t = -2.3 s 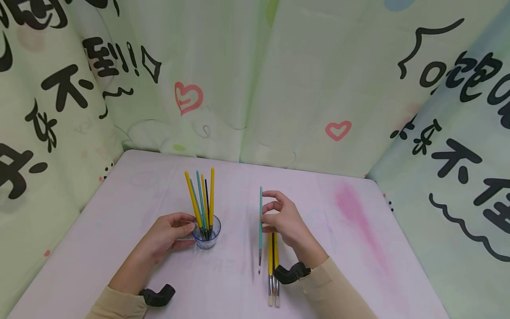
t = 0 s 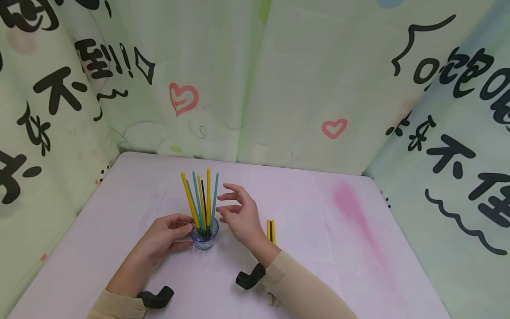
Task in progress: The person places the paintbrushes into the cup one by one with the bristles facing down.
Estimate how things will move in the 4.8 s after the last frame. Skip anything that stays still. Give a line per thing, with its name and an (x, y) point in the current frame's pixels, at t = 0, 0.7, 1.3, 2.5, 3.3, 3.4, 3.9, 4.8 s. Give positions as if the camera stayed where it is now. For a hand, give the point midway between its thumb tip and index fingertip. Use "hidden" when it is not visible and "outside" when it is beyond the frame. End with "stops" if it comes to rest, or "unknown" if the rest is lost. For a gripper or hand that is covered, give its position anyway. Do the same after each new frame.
yellow flat paintbrush: (274, 235) (274, 235) (274, 235) (277, 264) (268, 248) (263, 242) (242, 209) (220, 203)
right hand: (228, 194) (259, 211) (280, 225) (281, 237) (272, 220) (271, 214) (260, 185) (234, 184)

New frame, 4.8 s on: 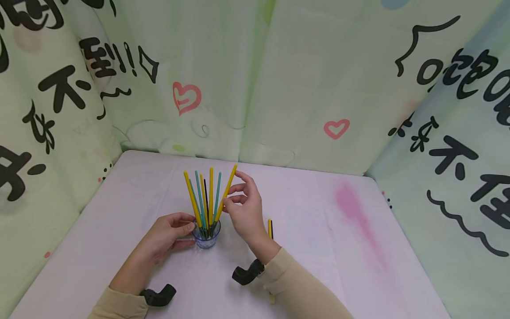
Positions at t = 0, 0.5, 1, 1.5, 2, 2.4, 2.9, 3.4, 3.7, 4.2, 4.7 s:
thin black paintbrush: (272, 231) (272, 231) (272, 231) (272, 231) (272, 231) (272, 231) (272, 231) (274, 257) (276, 258) stops
right hand: (237, 184) (231, 186) (231, 187) (246, 196) (259, 206) (273, 215) (281, 224) (280, 230) stops

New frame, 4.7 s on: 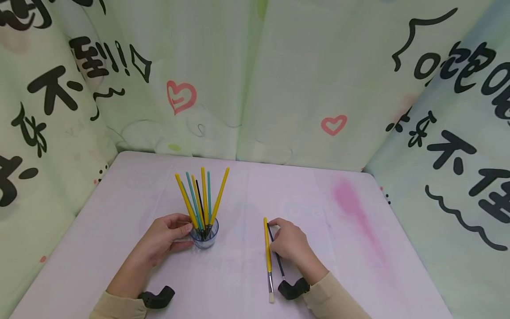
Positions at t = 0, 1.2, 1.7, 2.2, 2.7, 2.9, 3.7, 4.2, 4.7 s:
thin black paintbrush: (278, 258) (244, 220) (233, 200) (221, 209) stops
right hand: (278, 233) (260, 192) (254, 180) (239, 189) (234, 193) (235, 195) (248, 203) (266, 212) (275, 223)

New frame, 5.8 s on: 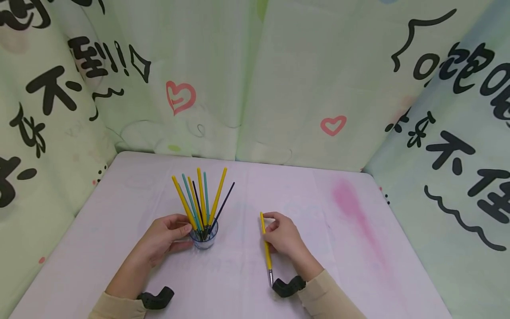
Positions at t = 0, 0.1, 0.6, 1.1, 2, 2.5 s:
yellow flat paintbrush: (268, 255) (264, 253) (247, 230) (235, 205) (224, 213) (223, 213)
right hand: (270, 224) (268, 221) (263, 199) (261, 182) (244, 195) (238, 200)

